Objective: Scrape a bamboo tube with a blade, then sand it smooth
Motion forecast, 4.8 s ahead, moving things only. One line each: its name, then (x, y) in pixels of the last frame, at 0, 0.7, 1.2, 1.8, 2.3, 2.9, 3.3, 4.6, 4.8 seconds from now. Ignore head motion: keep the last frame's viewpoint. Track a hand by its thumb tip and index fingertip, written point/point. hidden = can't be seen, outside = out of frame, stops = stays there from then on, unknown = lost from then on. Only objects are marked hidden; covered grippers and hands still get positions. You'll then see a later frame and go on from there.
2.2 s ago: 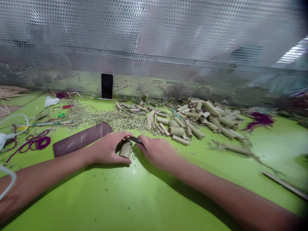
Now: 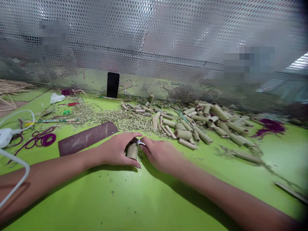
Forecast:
small dark knife blade: (141, 143) (141, 144) (138, 141) (141, 144) (136, 142) (138, 145) (140, 144) (152, 136) (149, 138)
left hand: (141, 169)/(144, 137) (140, 165)/(139, 142) (139, 165)/(141, 140) (138, 166)/(141, 142) (138, 167)/(140, 141) (137, 167)/(141, 138) (138, 168)/(143, 132) (138, 163)/(140, 133) (138, 163)/(141, 133)
right hand: (142, 146)/(141, 146) (141, 145)/(141, 147) (140, 144)/(141, 145) (141, 147)/(141, 149) (139, 145)/(139, 145) (141, 148)/(142, 150) (139, 147)/(137, 144) (151, 136)/(148, 136) (147, 139)/(146, 136)

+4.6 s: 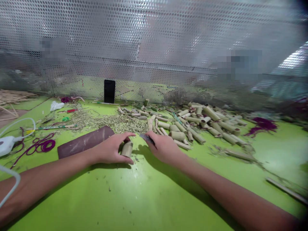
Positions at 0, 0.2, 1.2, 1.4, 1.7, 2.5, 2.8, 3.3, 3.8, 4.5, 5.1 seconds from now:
small dark knife blade: (147, 139) (145, 140) (135, 144) (134, 143) (135, 144) (137, 148) (134, 149) (134, 148) (132, 149) stops
left hand: (134, 164)/(136, 136) (134, 164)/(137, 136) (135, 169)/(138, 139) (135, 170)/(139, 139) (136, 170)/(139, 139) (122, 153)/(136, 138) (128, 159)/(140, 143) (132, 160)/(138, 143) (134, 161)/(134, 146) (133, 159)/(131, 150) (134, 161)/(133, 150)
right hand: (147, 139)/(144, 139) (143, 141)/(142, 139) (138, 146)/(137, 148) (137, 145)/(137, 147) (138, 146)/(138, 148) (139, 147)/(143, 152) (136, 150)/(138, 151) (136, 150)/(138, 154) (135, 151)/(136, 152) (134, 152)/(136, 154) (135, 153)/(137, 156)

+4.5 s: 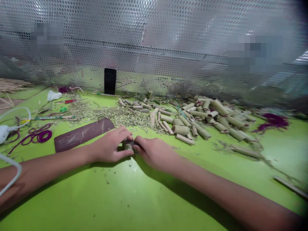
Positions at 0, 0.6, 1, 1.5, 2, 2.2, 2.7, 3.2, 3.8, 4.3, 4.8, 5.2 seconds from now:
small dark knife blade: (132, 144) (133, 144) (135, 147) (143, 142) (141, 145) (140, 145) (155, 136) (136, 143) (134, 141) (136, 142) (132, 143) (131, 143)
left hand: (133, 152)/(132, 143) (135, 154)/(134, 143) (135, 153)/(136, 146) (133, 154)/(138, 138) (133, 153)/(138, 138) (133, 154)/(139, 138) (131, 152)/(137, 135) (133, 152)/(138, 136) (135, 153)/(135, 140) (130, 154)/(133, 134) (132, 152)/(133, 139) (130, 152)/(132, 143)
right hand: (135, 145)/(136, 147) (135, 146)/(137, 149) (137, 148)/(138, 151) (139, 146)/(138, 144) (136, 146)/(135, 150) (137, 147)/(135, 150) (142, 134)/(149, 143) (140, 143)/(141, 148) (137, 144)/(137, 146) (137, 144)/(139, 148) (135, 146)/(136, 149) (134, 146)/(135, 148)

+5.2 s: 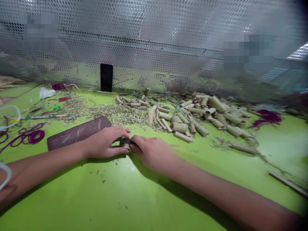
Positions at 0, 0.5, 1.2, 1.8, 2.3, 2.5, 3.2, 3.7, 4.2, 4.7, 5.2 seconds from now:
small dark knife blade: (129, 142) (131, 144) (138, 145) (137, 143) (140, 140) (135, 143) (134, 145) (133, 144) (133, 146) (136, 150) (131, 143)
left hand: (128, 151)/(129, 142) (128, 151)/(131, 145) (129, 154)/(134, 137) (129, 154)/(135, 136) (128, 154)/(134, 135) (128, 154)/(134, 135) (130, 153)/(133, 144) (130, 155)/(134, 142) (128, 153)/(133, 144) (125, 152)/(133, 140) (128, 154)/(134, 137)
right hand: (131, 145)/(133, 146) (133, 147)/(134, 150) (134, 149)/(127, 147) (133, 146)/(130, 148) (137, 144)/(136, 140) (136, 143)/(136, 146) (136, 148)/(136, 151) (135, 148)/(135, 150) (134, 148)/(133, 149) (138, 151)/(140, 155) (135, 147)/(136, 150)

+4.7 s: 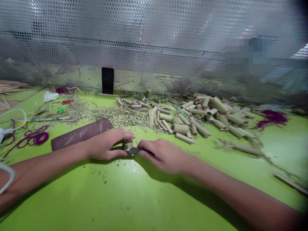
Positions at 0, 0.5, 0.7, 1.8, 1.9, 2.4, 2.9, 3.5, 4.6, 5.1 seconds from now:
small dark knife blade: (138, 151) (133, 145) (132, 144) (134, 142) (133, 142) (136, 148) (135, 143) (136, 147) (133, 143) (136, 148)
right hand: (139, 153)/(141, 157) (136, 148)/(137, 151) (135, 147)/(136, 149) (137, 143)/(138, 147) (136, 145)/(136, 148) (138, 150)/(141, 154) (137, 145)/(138, 148) (139, 149)/(141, 154) (135, 147)/(137, 150) (137, 150)/(140, 155)

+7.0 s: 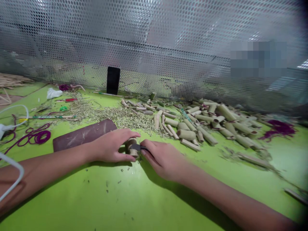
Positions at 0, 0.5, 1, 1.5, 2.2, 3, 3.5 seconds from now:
small dark knife blade: (139, 148) (139, 151) (142, 154) (144, 157) (137, 149) (138, 146) (142, 162)
left hand: (135, 160)/(141, 140) (135, 160)/(138, 150) (135, 163)/(140, 150) (132, 161)/(142, 144) (133, 159)/(137, 148) (135, 160)/(140, 144) (133, 158)/(138, 155)
right hand: (142, 150)/(144, 155) (142, 154)/(143, 158) (143, 157)/(144, 161) (144, 157)/(147, 163) (141, 152)/(142, 157) (140, 150)/(141, 154) (144, 161)/(147, 167)

